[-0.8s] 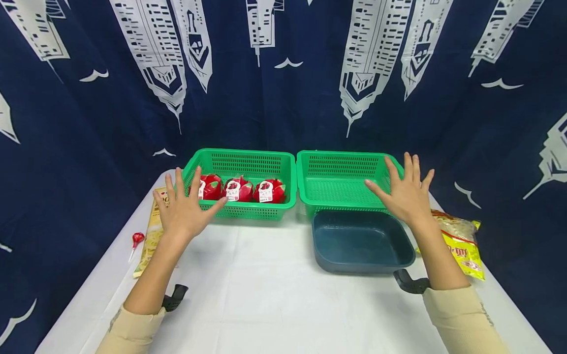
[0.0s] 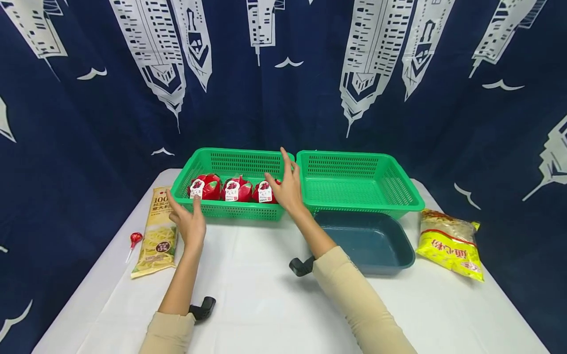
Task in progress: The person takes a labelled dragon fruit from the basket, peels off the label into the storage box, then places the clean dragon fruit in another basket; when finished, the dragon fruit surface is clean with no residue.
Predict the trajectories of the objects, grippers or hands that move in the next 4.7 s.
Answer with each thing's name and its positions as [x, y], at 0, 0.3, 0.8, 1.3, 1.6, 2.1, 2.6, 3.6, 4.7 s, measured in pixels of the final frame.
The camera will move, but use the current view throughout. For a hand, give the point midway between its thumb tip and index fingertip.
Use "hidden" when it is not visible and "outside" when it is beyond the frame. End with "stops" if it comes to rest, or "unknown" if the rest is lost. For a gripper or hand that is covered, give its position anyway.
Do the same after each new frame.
red dragon fruit: [267, 193] [267, 193] [265, 191] [266, 190] [268, 184] [274, 164] [278, 225] [266, 266] [265, 260]
white fruit label sticker: [264, 192] [264, 192] [263, 191] [263, 190] [263, 185] [272, 172] [279, 240] [275, 274] [279, 260]
left hand: [186, 192] [199, 193] [203, 194] [203, 194] [203, 195] [206, 195] [206, 195] [206, 195] [243, 213]
right hand: [280, 161] [271, 166] [267, 182] [267, 181] [268, 176] [277, 158] [281, 223] [275, 261] [283, 258]

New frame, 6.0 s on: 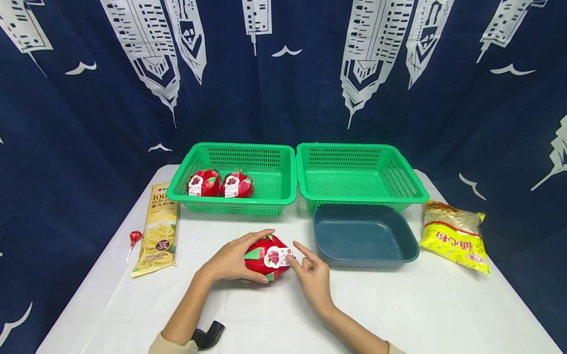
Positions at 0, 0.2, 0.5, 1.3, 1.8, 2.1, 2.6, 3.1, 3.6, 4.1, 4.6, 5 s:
red dragon fruit: [265, 258] [265, 257] [265, 257] [269, 256] [268, 256] [269, 256] [269, 256] [269, 255] [267, 259] [265, 264] [278, 239] [339, 153]
white fruit label sticker: [278, 258] [277, 257] [278, 257] [320, 236] [343, 243] stops
left hand: [277, 254] [277, 254] [277, 254] [279, 254] [277, 252] [277, 252] [277, 252] [277, 252] [270, 253] [262, 257] [280, 230] [338, 147]
right hand: [296, 250] [294, 251] [297, 251] [340, 230] [350, 228] [343, 230] [342, 234] [341, 243] [352, 216] [409, 169] [416, 186] [416, 186]

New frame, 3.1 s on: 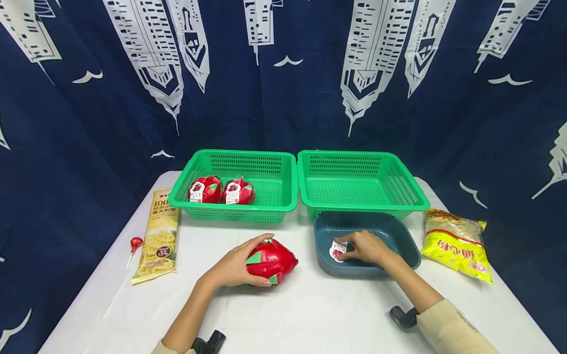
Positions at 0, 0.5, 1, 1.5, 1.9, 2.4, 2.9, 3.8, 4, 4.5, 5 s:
red dragon fruit: [269, 262] [268, 266] [265, 270] [278, 245] [339, 160] [369, 149] [365, 173] [366, 185] stops
left hand: [278, 258] [270, 260] [263, 263] [280, 236] [339, 154] [373, 147] [372, 169] [364, 179] [353, 172] [227, 160] [201, 198]
right hand: [342, 250] [353, 223] [409, 176] [416, 193] stops

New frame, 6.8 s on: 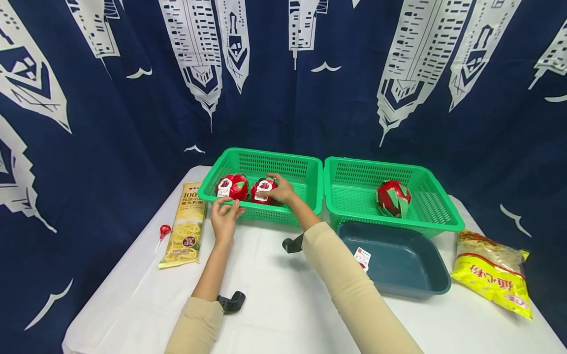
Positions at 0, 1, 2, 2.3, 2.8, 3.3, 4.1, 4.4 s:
red dragon fruit: [267, 192] [300, 259] [288, 266] [289, 263] [288, 258] stops
white fruit label sticker: [263, 190] [303, 269] [298, 271] [299, 267] [300, 259] [301, 260] [300, 261] [322, 260]
left hand: [241, 200] [242, 199] [243, 199] [240, 197] [299, 255] stops
right hand: [268, 184] [298, 256] [310, 261] [310, 264] [313, 259] [318, 255] [318, 258] [346, 251]

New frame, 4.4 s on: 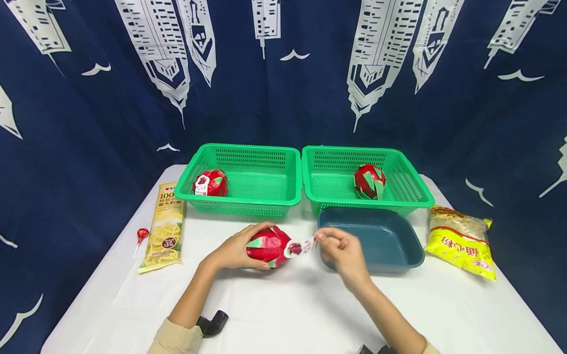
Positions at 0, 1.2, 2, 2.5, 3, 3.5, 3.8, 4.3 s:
red dragon fruit: [268, 247] [270, 248] [271, 248] [271, 248] [267, 250] [268, 252] [280, 217] [333, 132]
white fruit label sticker: [299, 248] [358, 245] stops
left hand: [278, 245] [279, 246] [279, 245] [278, 245] [269, 247] [268, 249] [277, 211] [335, 135]
right hand: [323, 237] [361, 235] [362, 240] [362, 244] [375, 211] [420, 186] [422, 191] [424, 192]

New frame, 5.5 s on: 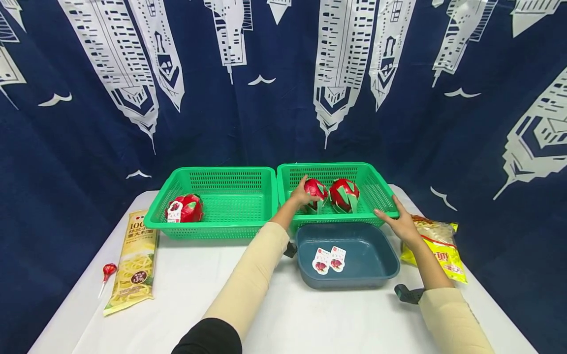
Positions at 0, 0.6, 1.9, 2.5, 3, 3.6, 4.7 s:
red dragon fruit: [185, 209] [185, 209] [185, 209] [185, 209] [178, 209] [180, 208] [258, 270]
white fruit label sticker: [175, 211] [175, 211] [175, 211] [175, 211] [168, 211] [170, 211] [258, 288]
left hand: [319, 187] [313, 182] [184, 220] stops

